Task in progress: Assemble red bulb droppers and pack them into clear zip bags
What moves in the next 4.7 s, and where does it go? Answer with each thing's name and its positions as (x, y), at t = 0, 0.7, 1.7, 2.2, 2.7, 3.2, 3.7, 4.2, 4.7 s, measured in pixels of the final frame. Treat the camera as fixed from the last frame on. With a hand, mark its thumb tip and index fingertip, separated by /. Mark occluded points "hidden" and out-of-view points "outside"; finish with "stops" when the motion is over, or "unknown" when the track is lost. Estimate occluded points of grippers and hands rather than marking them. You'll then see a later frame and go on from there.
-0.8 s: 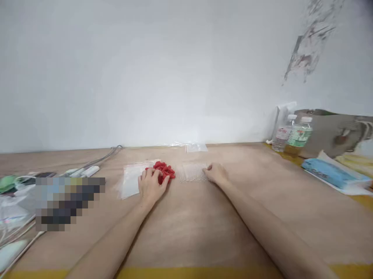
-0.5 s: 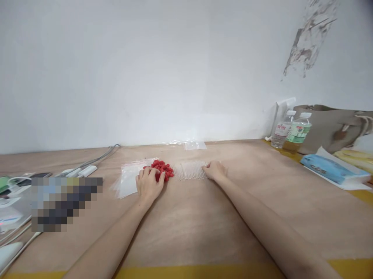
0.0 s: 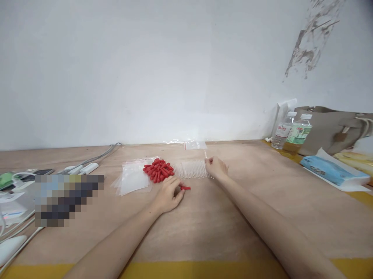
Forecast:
red rubber bulb: (185, 188) (187, 179) (189, 181) (189, 181) (189, 180) (190, 184) (192, 187) (189, 183) (190, 183)
clear glass dropper tube: (207, 158) (203, 178) (199, 181) (199, 182) stops
left hand: (182, 189)/(184, 187) (189, 180)/(190, 179) (192, 182)/(194, 183) (193, 183)/(195, 183) (192, 182)/(193, 183) (192, 185)/(194, 186) (194, 188)/(196, 188) (193, 186)/(193, 182) (194, 186)/(194, 185)
right hand: (207, 160)/(208, 164) (209, 179)/(206, 180) (205, 184)/(200, 181) (204, 185)/(198, 181) (204, 185)/(198, 181) (204, 186)/(197, 184) (204, 186)/(198, 187) (204, 187)/(201, 185) (205, 184)/(202, 186)

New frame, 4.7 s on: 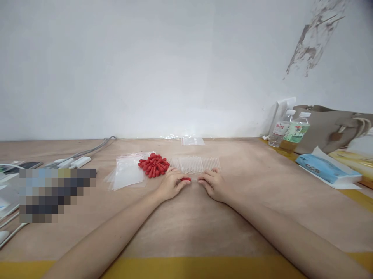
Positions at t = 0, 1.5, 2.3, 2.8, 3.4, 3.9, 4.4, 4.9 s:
red rubber bulb: (186, 179) (221, 160) stops
clear glass dropper tube: (196, 180) (227, 166) hidden hidden hidden hidden hidden (224, 166)
red rubber bulb: hidden hidden hidden hidden hidden (174, 166) (175, 171) (188, 172)
clear glass dropper tube: hidden hidden hidden hidden hidden (226, 155) (228, 160) (200, 171)
left hand: (190, 181)/(190, 181) (177, 177)/(178, 170) (173, 172)/(172, 167) (163, 166)/(161, 162) (166, 166)/(167, 166) (170, 167)/(174, 165) (173, 168)/(175, 166) (189, 175)/(191, 174)
right hand: (201, 180)/(198, 182) (224, 163)/(226, 166) (219, 162)/(222, 165) (221, 159)/(223, 164) (230, 159)/(227, 160) (229, 160)/(226, 160) (228, 161)/(226, 160) (207, 174)/(204, 174)

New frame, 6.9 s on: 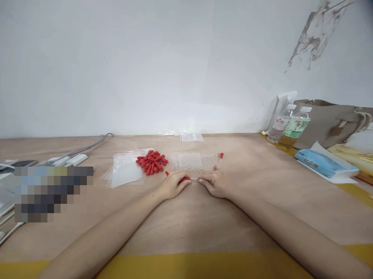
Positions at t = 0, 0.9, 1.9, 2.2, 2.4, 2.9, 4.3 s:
red rubber bulb: (186, 179) (195, 162) (219, 155) stops
clear glass dropper tube: (196, 179) (205, 164) (223, 162) (224, 163) (224, 162) hidden (223, 164)
red rubber bulb: (167, 173) hidden (171, 177) (177, 176) (177, 174) (175, 177) (181, 173)
clear glass dropper tube: hidden hidden hidden hidden hidden (218, 164) (193, 175)
left hand: (190, 180)/(190, 182) (185, 181)/(186, 168) (174, 179)/(174, 178) (180, 178)/(179, 177) (178, 176)/(182, 171) (181, 178)/(179, 178) (184, 175)/(185, 174)
right hand: (200, 180)/(199, 183) (209, 166)/(205, 167) (222, 161)/(220, 161) (219, 162)/(221, 161) (219, 162)/(220, 165) (219, 162)/(220, 165) (198, 178)/(197, 178)

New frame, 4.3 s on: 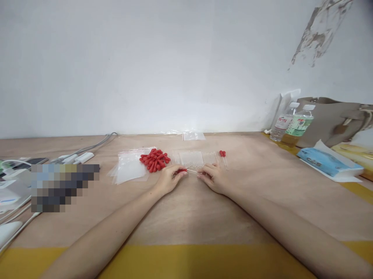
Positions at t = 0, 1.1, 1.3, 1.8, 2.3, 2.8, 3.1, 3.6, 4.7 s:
red rubber bulb: (182, 170) (186, 179) (187, 180) (205, 151) (218, 152) stops
clear glass dropper tube: (195, 172) (196, 179) (197, 179) (213, 157) (221, 159) hidden hidden hidden (220, 161)
red rubber bulb: hidden hidden hidden hidden hidden hidden (159, 162) (160, 165) (186, 168)
clear glass dropper tube: hidden hidden hidden hidden hidden hidden hidden (208, 163) (198, 170)
left hand: (186, 172)/(186, 171) (190, 181)/(191, 181) (190, 182)/(191, 182) (177, 170)/(174, 163) (159, 167)/(158, 164) (161, 161)/(158, 164) (161, 164)/(160, 164) (159, 167)/(161, 169) (189, 168)/(190, 166)
right hand: (199, 175)/(198, 175) (200, 177)/(202, 182) (199, 177)/(201, 183) (212, 159)/(214, 164) (219, 154)/(222, 160) (219, 158)/(219, 160) (218, 154)/(219, 157) (209, 165)/(205, 161) (203, 173)/(202, 175)

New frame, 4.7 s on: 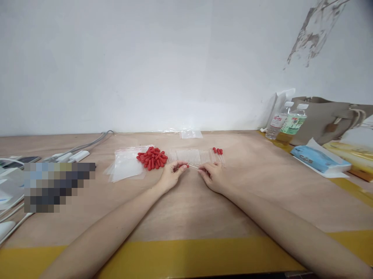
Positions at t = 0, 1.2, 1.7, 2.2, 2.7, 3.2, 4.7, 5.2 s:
red rubber bulb: (184, 166) (187, 177) (188, 170) (219, 149) stops
clear glass dropper tube: (195, 167) (197, 176) (199, 172) (224, 155) (220, 156) hidden (220, 157) (220, 157)
left hand: (187, 166)/(187, 164) (192, 178)/(194, 179) (188, 176)/(191, 166) (185, 177)/(187, 175) (183, 174)/(183, 172) (167, 162)/(160, 161) (188, 173)/(188, 173) (190, 179)/(192, 179)
right hand: (200, 171)/(199, 172) (200, 175)/(201, 180) (203, 169)/(203, 174) (221, 151)/(222, 155) (215, 153)/(217, 158) (212, 155)/(215, 161) (202, 174)/(199, 175) (201, 178)/(198, 179)

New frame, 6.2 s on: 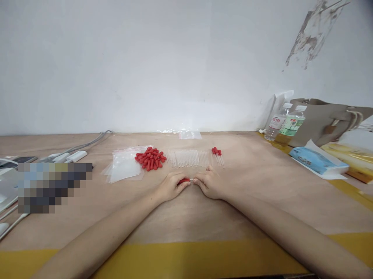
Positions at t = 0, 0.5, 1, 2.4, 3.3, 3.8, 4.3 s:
red rubber bulb: (185, 181) (218, 144) (218, 150) stops
clear glass dropper tube: (195, 181) (225, 151) (223, 157) stops
clear glass dropper tube: hidden hidden hidden (198, 170) (195, 178) (197, 181) (195, 182)
left hand: (190, 182)/(191, 183) (181, 177)/(184, 170) (181, 177)/(184, 172) (185, 181)/(186, 178) (188, 177)/(188, 177) (190, 184)/(191, 183) (189, 184)/(190, 184)
right hand: (195, 179)/(197, 185) (221, 152)/(220, 155) (219, 154)/(220, 156) (204, 173)/(199, 173) (200, 181)/(198, 182) (201, 180)/(198, 182) (196, 181)/(197, 186)

